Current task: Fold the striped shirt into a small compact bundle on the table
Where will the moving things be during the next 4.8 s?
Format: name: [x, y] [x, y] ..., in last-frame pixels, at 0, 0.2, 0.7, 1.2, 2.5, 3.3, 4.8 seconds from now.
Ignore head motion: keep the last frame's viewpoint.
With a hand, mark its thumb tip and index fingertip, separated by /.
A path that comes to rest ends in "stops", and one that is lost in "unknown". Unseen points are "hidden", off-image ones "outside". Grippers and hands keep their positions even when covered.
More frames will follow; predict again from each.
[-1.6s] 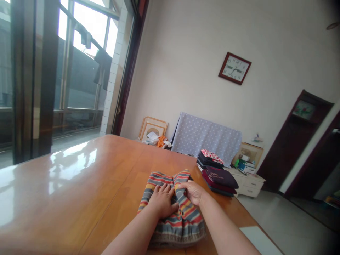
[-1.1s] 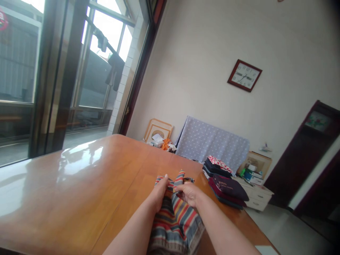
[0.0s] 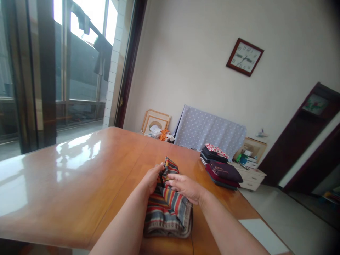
multicolored striped garment: [168, 202] [169, 202] [166, 202] [166, 200] [164, 202] [166, 194] [170, 189]
left hand: [165, 164]/[167, 169] [164, 164]/[167, 167] [160, 162]/[165, 169] [161, 163]/[166, 168] [151, 162]/[158, 166] unknown
right hand: [169, 182]/[166, 178] [175, 182]/[174, 183] [169, 191]/[164, 182] [167, 199]/[168, 199] [169, 192]/[167, 183] [156, 224]/[148, 217] [159, 229]/[151, 216]

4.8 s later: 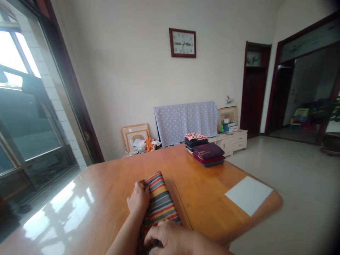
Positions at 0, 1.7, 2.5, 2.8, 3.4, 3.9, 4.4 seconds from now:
multicolored striped garment: [159, 205] [154, 218] [157, 217] [158, 218] [160, 218] [158, 222] [155, 224]
left hand: [148, 187]/[142, 183] [157, 187]/[155, 182] [156, 187]/[155, 182] [160, 192]/[154, 184] [161, 194]/[154, 184] [164, 197]/[154, 184] unknown
right hand: outside/[141, 252] [155, 228]/[157, 236] outside/[141, 249] outside [165, 178]/[160, 182] [176, 215]/[164, 211] [186, 249]/[167, 238]

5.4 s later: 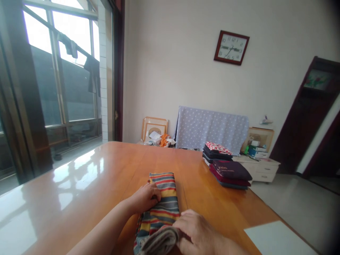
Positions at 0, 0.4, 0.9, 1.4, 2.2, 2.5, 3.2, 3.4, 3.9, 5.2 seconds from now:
multicolored striped garment: [161, 210] [162, 191] [162, 186] [163, 185] [160, 193] [168, 208] [177, 225] [178, 224] [180, 227] [179, 229]
left hand: [153, 202]/[158, 203] [159, 196]/[163, 192] [154, 177]/[157, 172] [156, 175]/[157, 172] [157, 180]/[159, 181] [164, 190]/[164, 191] [181, 194]/[174, 195] [187, 198]/[181, 200] [191, 204]/[185, 198] [181, 207]/[184, 203]
right hand: [179, 240]/[178, 243] [174, 177]/[173, 182] [170, 170]/[169, 173] [175, 168]/[176, 177] [174, 179]/[173, 183] [188, 196]/[189, 202] [207, 214]/[209, 228] [200, 203]/[198, 216] [200, 200]/[189, 207] [185, 208]/[183, 198]

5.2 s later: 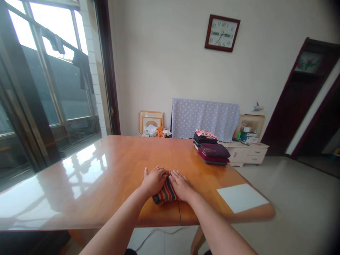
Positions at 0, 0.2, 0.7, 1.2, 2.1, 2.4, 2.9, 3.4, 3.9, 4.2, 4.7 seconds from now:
multicolored striped garment: [165, 190] [163, 186] [162, 187] [163, 186] [162, 187] [165, 188] [165, 187] stops
left hand: [166, 175]/[169, 174] [152, 176]/[156, 174] [156, 198]/[153, 184] [156, 199]/[156, 181] [158, 203]/[160, 187] [162, 175]/[162, 169] [168, 186]/[164, 176] [167, 185]/[163, 175] [165, 184]/[161, 173] [163, 178]/[161, 170] [174, 186]/[170, 174]
right hand: [169, 176]/[170, 172] [169, 177]/[170, 172] [169, 178]/[171, 173] [170, 178]/[171, 172] [169, 179]/[171, 172] [169, 179]/[172, 173] [170, 179]/[171, 173] [184, 169]/[182, 179] [173, 177]/[176, 180] [172, 177]/[171, 178] [178, 178]/[180, 180]

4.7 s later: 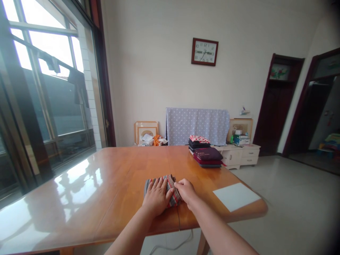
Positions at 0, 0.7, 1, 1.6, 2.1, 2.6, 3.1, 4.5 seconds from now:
multicolored striped garment: [164, 191] [165, 193] [165, 194] [163, 196] [163, 193] [162, 192] [162, 193] [175, 205]
left hand: [172, 191]/[167, 180] [169, 192]/[170, 184] [167, 191]/[165, 183] [165, 191]/[160, 184] [170, 212]/[172, 191] [168, 201]/[172, 191] [171, 210]/[173, 192] [166, 192]/[170, 197]
right hand: [175, 183]/[177, 185] [168, 183]/[168, 179] [170, 187]/[169, 180] [170, 187]/[169, 181] [173, 185]/[171, 181] [184, 204]/[180, 190] [178, 201]/[174, 197] [185, 194]/[181, 191]

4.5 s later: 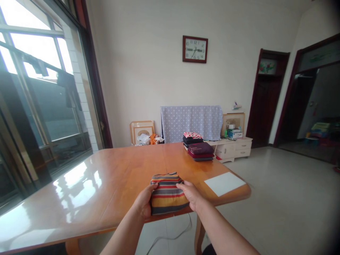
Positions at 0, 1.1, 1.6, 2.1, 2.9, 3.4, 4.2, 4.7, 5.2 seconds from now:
multicolored striped garment: [168, 194] [171, 197] [162, 182] [168, 186] [169, 189] [167, 190] [173, 189] [171, 191] [170, 191]
left hand: [160, 184]/[164, 188] [161, 184]/[164, 177] [152, 177]/[152, 176] [157, 189]/[155, 184] [150, 183]/[153, 185] [156, 179]/[154, 177] [168, 186]/[168, 179] [169, 186]/[168, 179] [169, 187]/[165, 179]
right hand: [176, 184]/[174, 182] [178, 183]/[174, 178] [182, 177]/[180, 180] [177, 187]/[178, 184] [158, 189]/[156, 180] [163, 177]/[160, 173] [184, 174]/[182, 172] [174, 183]/[174, 177] [174, 182]/[175, 176]

